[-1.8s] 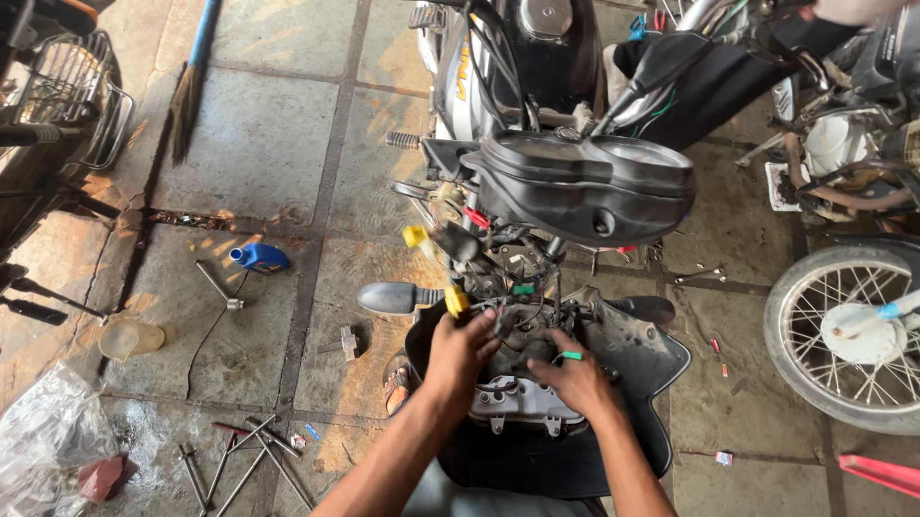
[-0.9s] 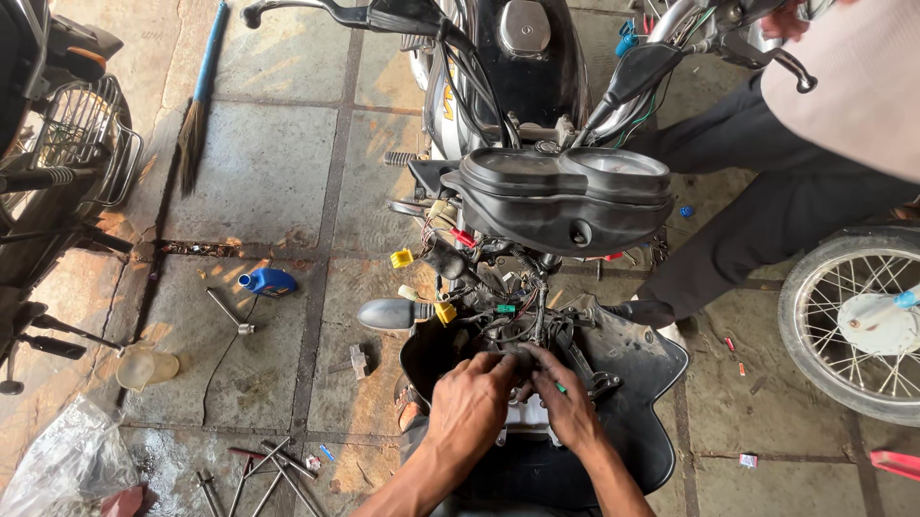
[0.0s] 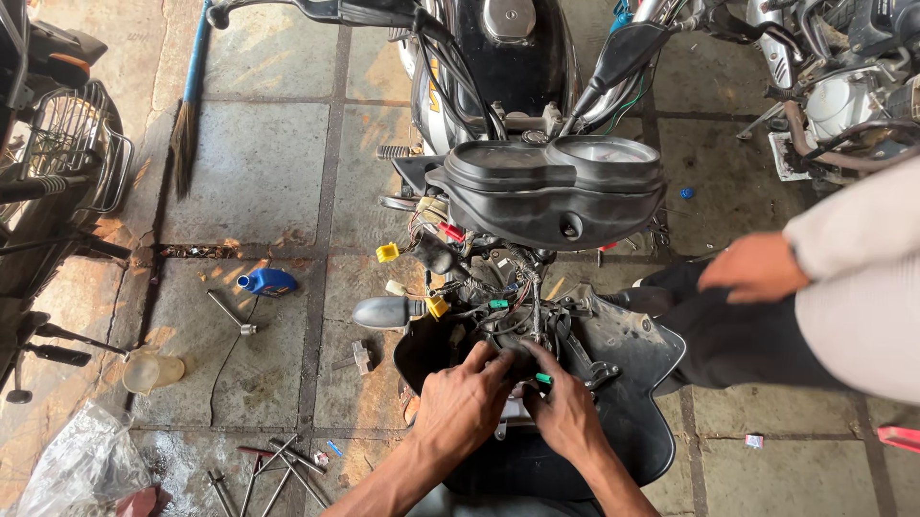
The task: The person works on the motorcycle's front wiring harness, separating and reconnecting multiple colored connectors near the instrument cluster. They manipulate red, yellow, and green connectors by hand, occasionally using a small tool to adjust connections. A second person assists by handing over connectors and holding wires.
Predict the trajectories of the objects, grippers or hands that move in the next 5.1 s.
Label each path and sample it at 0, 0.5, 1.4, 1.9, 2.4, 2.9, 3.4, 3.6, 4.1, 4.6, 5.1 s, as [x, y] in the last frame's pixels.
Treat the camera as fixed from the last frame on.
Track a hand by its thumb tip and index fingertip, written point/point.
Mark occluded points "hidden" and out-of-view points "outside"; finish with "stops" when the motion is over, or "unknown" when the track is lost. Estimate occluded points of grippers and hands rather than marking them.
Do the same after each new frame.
wire bundle with large red connector: hidden hidden hidden hidden hidden hidden [535, 323] [534, 316] [564, 313] [544, 308] [549, 308]
left hand: [511, 386]/[512, 356] [512, 385]/[513, 351] [484, 370]/[482, 347] [504, 313]/[505, 301] [519, 281]/[514, 289] [533, 292]/[526, 304] [545, 304]/[538, 309] [540, 296]/[536, 306] [553, 266]/[566, 264] [532, 275]/[538, 285] [535, 271]/[545, 286]
right hand: [530, 392]/[526, 339] [542, 412]/[563, 319] [483, 341]/[481, 321] [489, 343]/[483, 336] [520, 329]/[530, 298] [530, 326]/[534, 306] [539, 337]/[525, 329] [535, 325]/[525, 329] [569, 326]/[558, 314] [554, 335]/[564, 323] [554, 328]/[566, 313]

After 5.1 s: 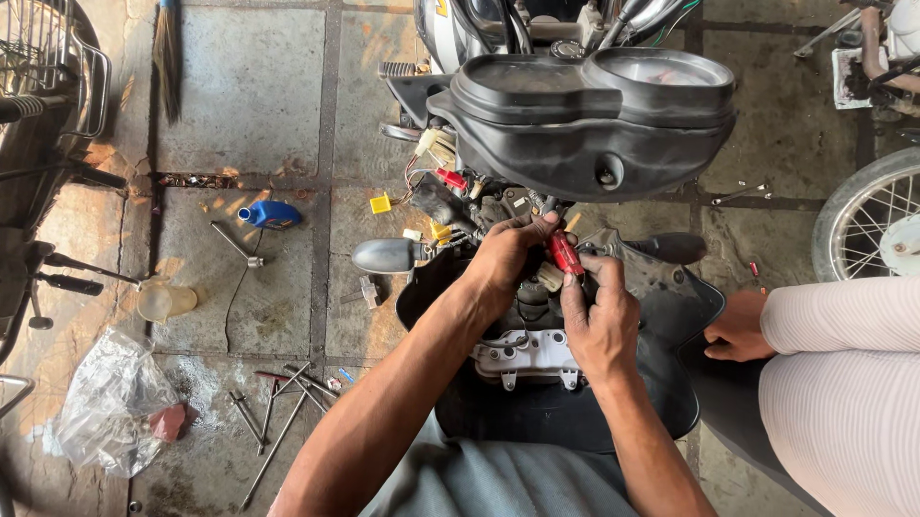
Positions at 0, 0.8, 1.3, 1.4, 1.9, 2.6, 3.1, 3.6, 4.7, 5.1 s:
wire bundle with large red connector: [565, 254] [568, 250] [560, 252] [556, 253] [554, 253] [544, 255] [547, 263] [567, 270] [583, 252] [585, 252]
left hand: [553, 213]/[562, 230] [559, 216]/[567, 233] [556, 220]/[558, 237] [552, 227]/[557, 242] [559, 268]/[541, 231] [560, 306]/[537, 235] [556, 304]/[539, 249] [547, 294]/[545, 280] [587, 314]/[579, 286] [584, 294]/[568, 271]
right hand: [570, 275]/[583, 260] [567, 274]/[581, 253] [564, 269]/[574, 256] [558, 267]/[570, 259] [553, 292]/[568, 240] [544, 285]/[554, 238] [546, 295]/[557, 248] [570, 298]/[574, 262] [590, 299]/[588, 278] [579, 297]/[579, 274]

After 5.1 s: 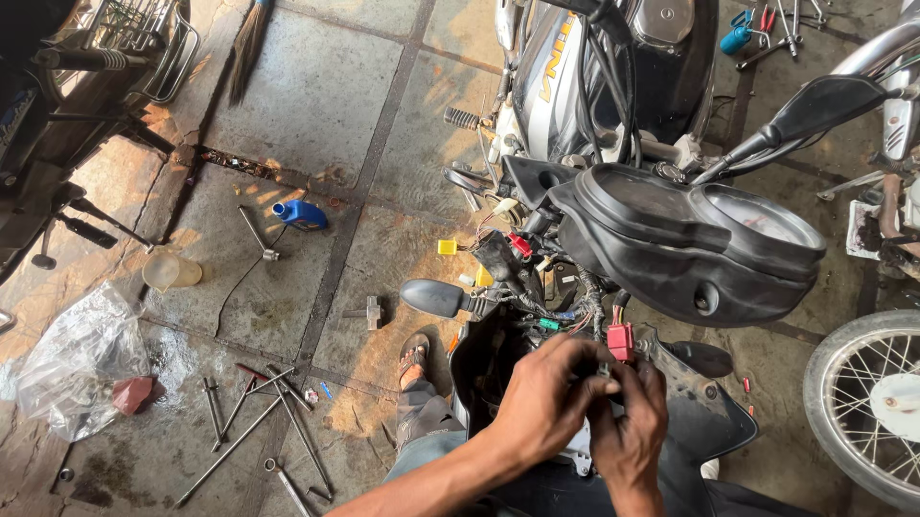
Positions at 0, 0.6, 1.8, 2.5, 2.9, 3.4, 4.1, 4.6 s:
wire bundle with large red connector: [620, 340] [616, 344] [692, 326] [689, 323] [692, 323] [700, 323] [695, 321] [682, 321]
black-sleeved wire bundle with yellow connector: [494, 256] [496, 258] [495, 281] [492, 230] [499, 228] [543, 266] [526, 252] [498, 272]
left hand: [615, 383]/[604, 356] [505, 216]/[473, 193] [479, 292]/[466, 283] [487, 297]/[480, 238] [501, 240]/[490, 199] [531, 256]/[538, 235] [517, 266]/[512, 255] [505, 376]/[505, 359]
right hand: [601, 381]/[605, 358] [601, 371]/[598, 370] [730, 350]/[707, 349] [726, 345]/[703, 343] [728, 343]/[708, 342] [737, 337]/[720, 331] [729, 339]/[710, 341] [716, 345]/[697, 333]

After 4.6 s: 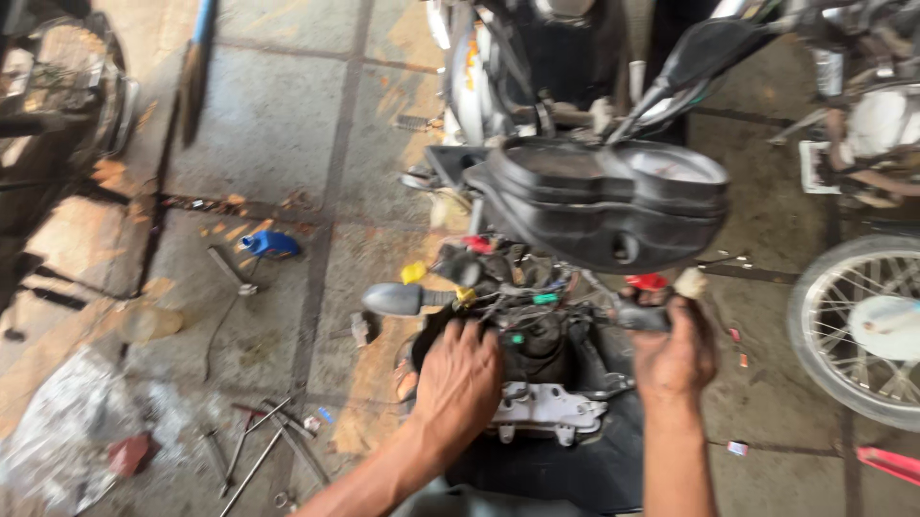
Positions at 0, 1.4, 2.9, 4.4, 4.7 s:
wire bundle with large red connector: [645, 281] [598, 294] [579, 299] [569, 305] [569, 306]
white wire connector: hidden [538, 397] [545, 345] [539, 354] [542, 356]
left hand: [485, 365]/[483, 349] [538, 416]/[534, 393] [536, 354]/[550, 327] [531, 361]/[547, 337] [531, 363]/[549, 341]
right hand: [679, 299]/[661, 291] [608, 338]/[589, 332] [578, 357]/[591, 348] [569, 375]/[577, 354] [569, 367]/[585, 358]

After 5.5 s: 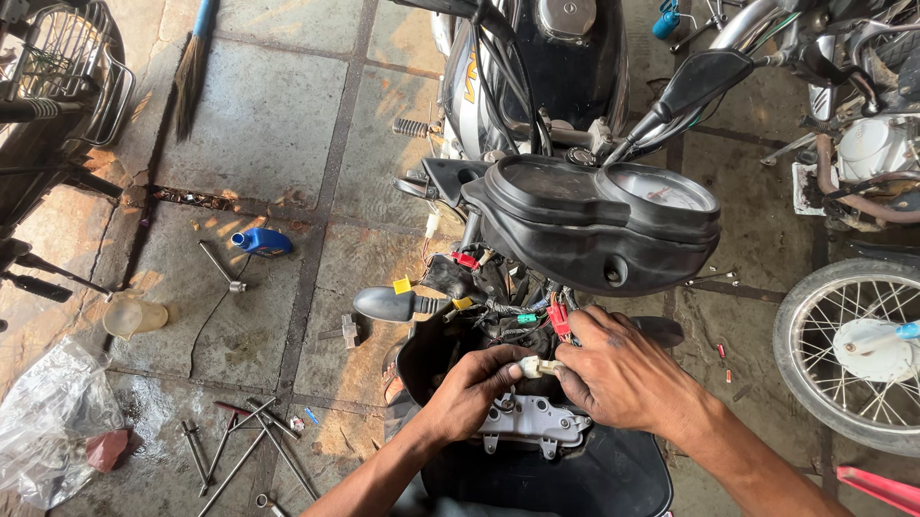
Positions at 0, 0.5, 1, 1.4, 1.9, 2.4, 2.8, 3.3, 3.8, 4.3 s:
wire bundle with large red connector: [559, 317] [564, 319] [571, 317] [576, 317] [580, 317] [572, 317] [565, 316] [561, 322] [596, 323] [641, 295]
white wire connector: [529, 368] [530, 364] [521, 364] [523, 364] [530, 377] [533, 362] [545, 360] [541, 368] [500, 411] hidden
left hand: [524, 370]/[538, 360] [528, 371]/[541, 355] [515, 378]/[526, 351] [520, 378]/[528, 356] [528, 388]/[524, 373] [528, 370]/[537, 352] [537, 363]/[547, 349] [533, 369]/[545, 361] [496, 412]/[498, 390] [463, 274]/[441, 250]
right hand: [559, 376]/[571, 366] [561, 375]/[576, 366] [558, 384]/[575, 361] [561, 382]/[575, 360] [566, 382]/[570, 357] [569, 377]/[590, 368] [571, 369]/[586, 366] [574, 380]/[581, 367] [608, 373]/[600, 364] [686, 313]/[665, 309]

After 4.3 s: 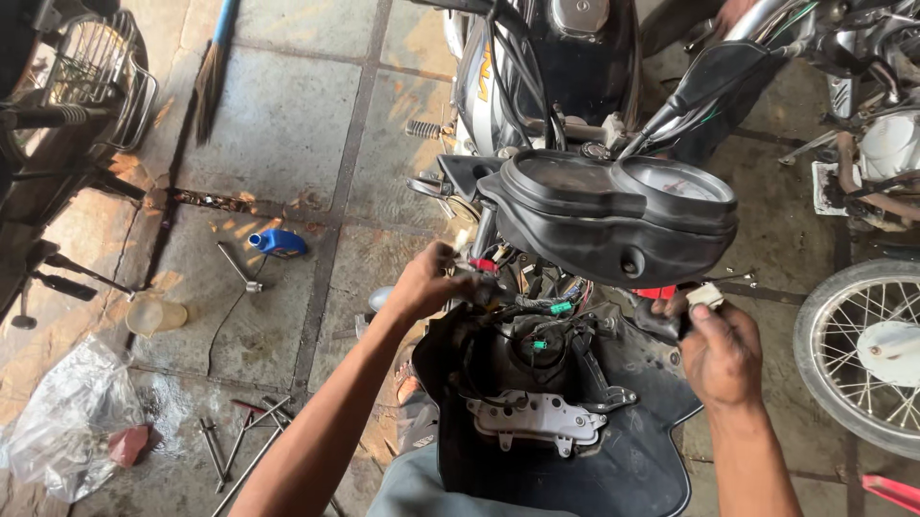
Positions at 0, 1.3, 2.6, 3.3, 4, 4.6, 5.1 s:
wire bundle with large red connector: [655, 293] [624, 324] [604, 329] [609, 334] [598, 326] [624, 323] [624, 323]
black-sleeved wire bundle with yellow connector: [471, 283] [478, 328] [478, 337] [483, 341] [481, 338] [494, 292] [488, 291]
black headlight fairing assembly: [549, 406] [549, 406] [549, 406] [549, 406] [549, 406] [549, 406] [520, 399]
left hand: [476, 272]/[454, 249] [481, 349]/[458, 279] [478, 361]/[479, 318] [483, 364]/[483, 325] [483, 361]/[480, 323] [490, 325]/[497, 296] [481, 320]/[488, 295]
right hand: [702, 311]/[681, 308] [574, 377]/[575, 346] [535, 386]/[548, 341] [549, 384]/[560, 340] [556, 375]/[559, 342] [564, 381]/[571, 354] [506, 401]/[504, 359]

